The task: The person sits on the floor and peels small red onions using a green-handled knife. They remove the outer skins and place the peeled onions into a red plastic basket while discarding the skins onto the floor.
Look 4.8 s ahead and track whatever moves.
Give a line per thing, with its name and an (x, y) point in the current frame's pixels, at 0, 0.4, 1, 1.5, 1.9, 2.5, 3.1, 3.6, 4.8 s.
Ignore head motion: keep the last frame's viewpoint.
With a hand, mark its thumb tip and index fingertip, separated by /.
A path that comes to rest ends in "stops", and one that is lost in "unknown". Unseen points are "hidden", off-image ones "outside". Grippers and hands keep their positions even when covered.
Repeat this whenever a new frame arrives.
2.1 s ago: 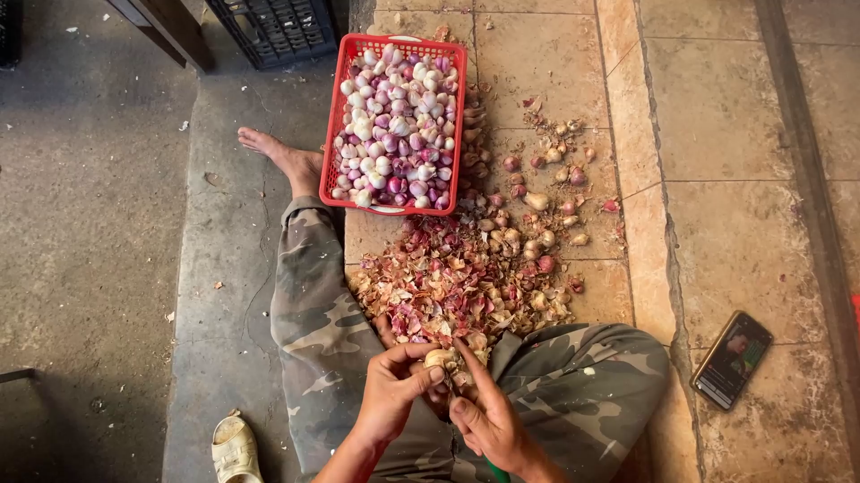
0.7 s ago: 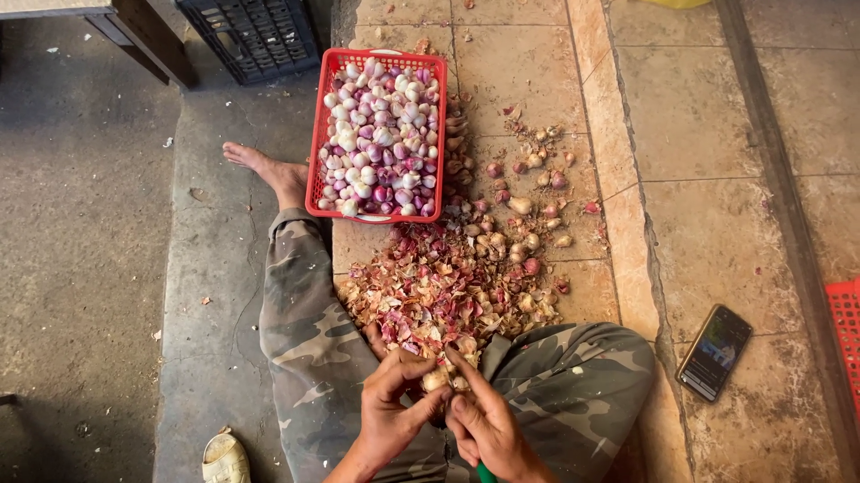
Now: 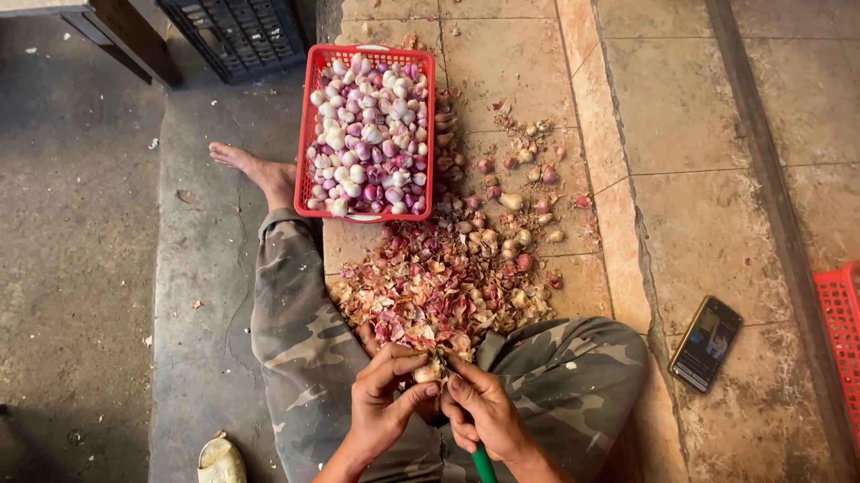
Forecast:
small pale onion bulb: (427, 372) (423, 361) (418, 368) (413, 362) (414, 369) stops
left hand: (436, 389)/(430, 364) (410, 377)/(417, 345) (430, 395)/(413, 357) (419, 391)/(408, 343) (423, 395)/(413, 353) (424, 397)/(416, 355) (427, 391)/(421, 347) (424, 389)/(420, 356) (418, 387)/(420, 359)
right hand: (455, 381)/(438, 352) (472, 380)/(465, 330) (451, 410)/(435, 361) (461, 404)/(451, 350) (447, 413)/(433, 363) (450, 411)/(433, 368) (451, 409)/(438, 355) (451, 379)/(444, 341) (445, 417)/(432, 372)

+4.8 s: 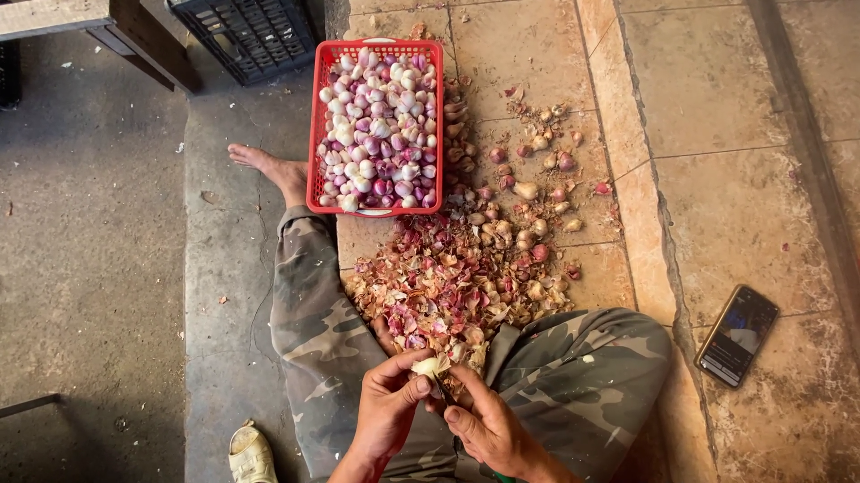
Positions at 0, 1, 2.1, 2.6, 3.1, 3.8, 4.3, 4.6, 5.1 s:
green-handled knife: (468, 429) (474, 409) (485, 424) (470, 433) (469, 432) (482, 425) (510, 412) (477, 430) (476, 422)
small pale onion bulb: (427, 368) (420, 367) (427, 366) (428, 372) (429, 376) (443, 381) (436, 367) stops
right hand: (453, 414)/(441, 368) (478, 364)/(448, 351) (474, 394)/(456, 345) (453, 421)/(441, 361) (452, 413)/(439, 361) (472, 384)/(455, 351) (505, 365)/(491, 323) (464, 403)/(453, 352) (472, 390)/(447, 356)

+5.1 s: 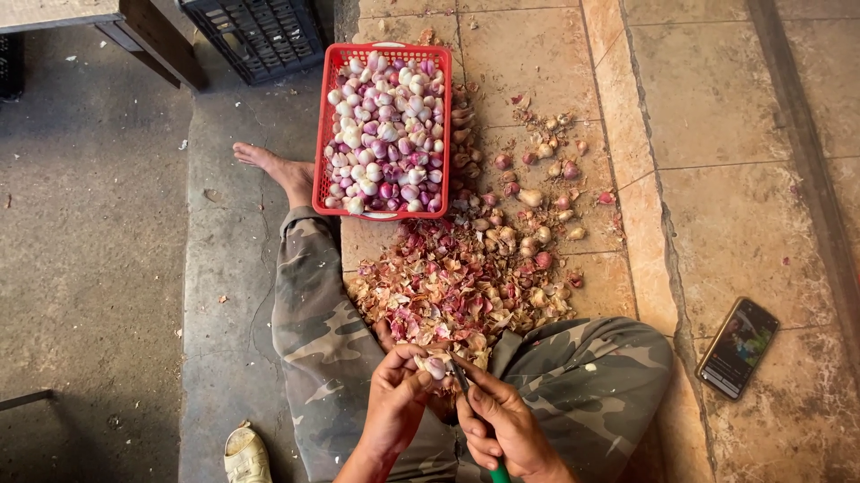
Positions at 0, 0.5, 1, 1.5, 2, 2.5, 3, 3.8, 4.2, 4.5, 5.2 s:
green-handled knife: (478, 423) (472, 421) (474, 416) (476, 409) (469, 422) (464, 422) (474, 418) (484, 383) (475, 399) (478, 407) (469, 415)
small pale onion bulb: (433, 366) (431, 356) (436, 355) (434, 351) (431, 356) (430, 361) (438, 347) (452, 332) (441, 344) (444, 348) (431, 370)
left hand: (426, 376)/(424, 354) (436, 368)/(431, 345) (422, 377)/(437, 338) (419, 358)/(425, 336) (430, 370)/(424, 337) (432, 377)/(426, 354) (389, 329)/(412, 327) (427, 305)/(438, 285) (426, 351)/(423, 330) (436, 362)/(438, 330) (438, 382)/(427, 372)
right hand: (475, 391)/(450, 357) (464, 388)/(451, 352) (467, 379)/(455, 343) (474, 371)/(453, 339) (455, 397)/(451, 343) (447, 395)/(442, 345) (461, 386)/(449, 342) (489, 363)/(465, 325) (473, 372)/(453, 330) (471, 380)/(458, 336) (457, 391)/(447, 349)

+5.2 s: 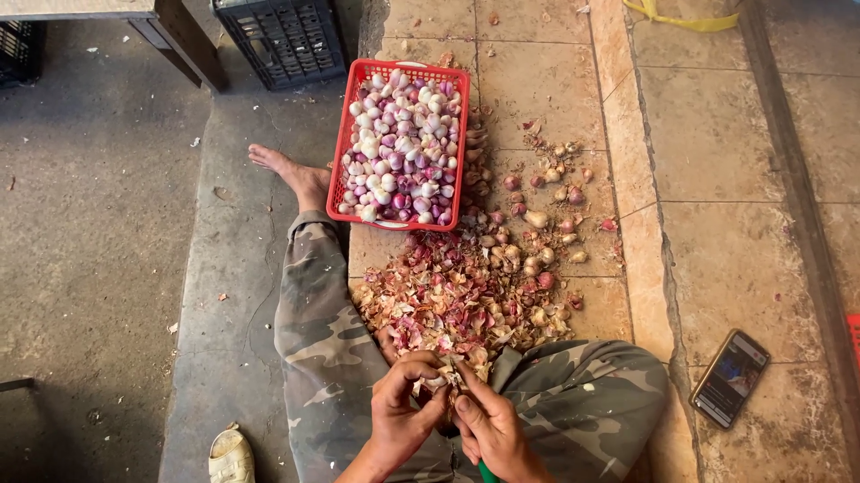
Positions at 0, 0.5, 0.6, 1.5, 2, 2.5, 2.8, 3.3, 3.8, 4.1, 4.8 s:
green-handled knife: (472, 428) (481, 406) (491, 408) (481, 425) (474, 427) (479, 438) (476, 434) (469, 429) (483, 427) (484, 426) (490, 427)
small pale onion bulb: (438, 380) (422, 375) (423, 357) (430, 359) (421, 377) (432, 375) (429, 378) (433, 374) (451, 381) (452, 370) (445, 375)
left hand: (446, 391)/(437, 380) (433, 376)/(414, 377) (426, 364)/(418, 360) (419, 367)/(419, 352) (427, 389)/(417, 364) (434, 386)/(431, 358) (437, 393)/(433, 363) (441, 382)/(438, 358) (425, 358)/(442, 348) (445, 376)/(451, 356) (451, 389)/(444, 368)
right hand: (462, 402)/(453, 361) (487, 357)/(472, 337) (493, 366)/(476, 355) (466, 400)/(458, 350) (456, 392)/(447, 357) (469, 401)/(460, 352) (462, 404)/(450, 368) (461, 406)/(448, 369) (481, 397)/(462, 366) (484, 398)/(463, 367) (484, 388)/(478, 348)

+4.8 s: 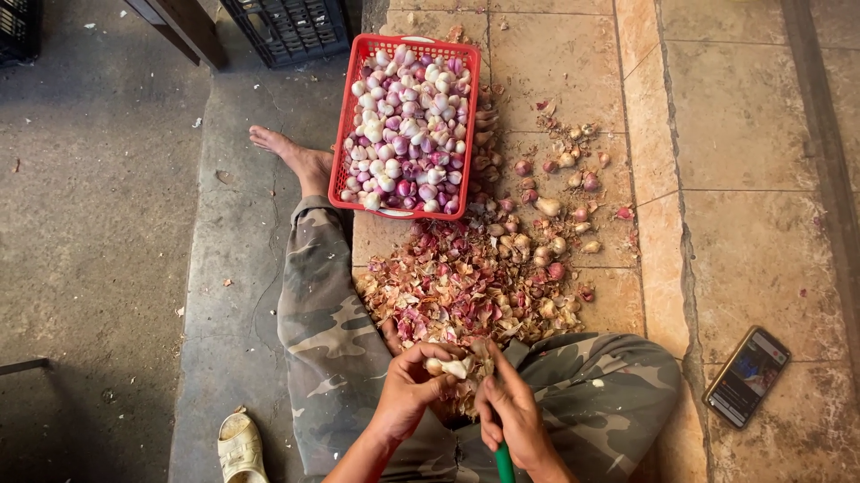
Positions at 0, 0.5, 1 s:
green-handled knife: (494, 420) (476, 423) (486, 426)
small pale onion bulb: (449, 368) (432, 362) (438, 378)
left hand: (454, 381)/(448, 360) (440, 368)/(437, 350) (449, 382)/(452, 378)
right hand: (489, 380)/(483, 339) (467, 400)/(454, 360) (469, 397)/(450, 357)

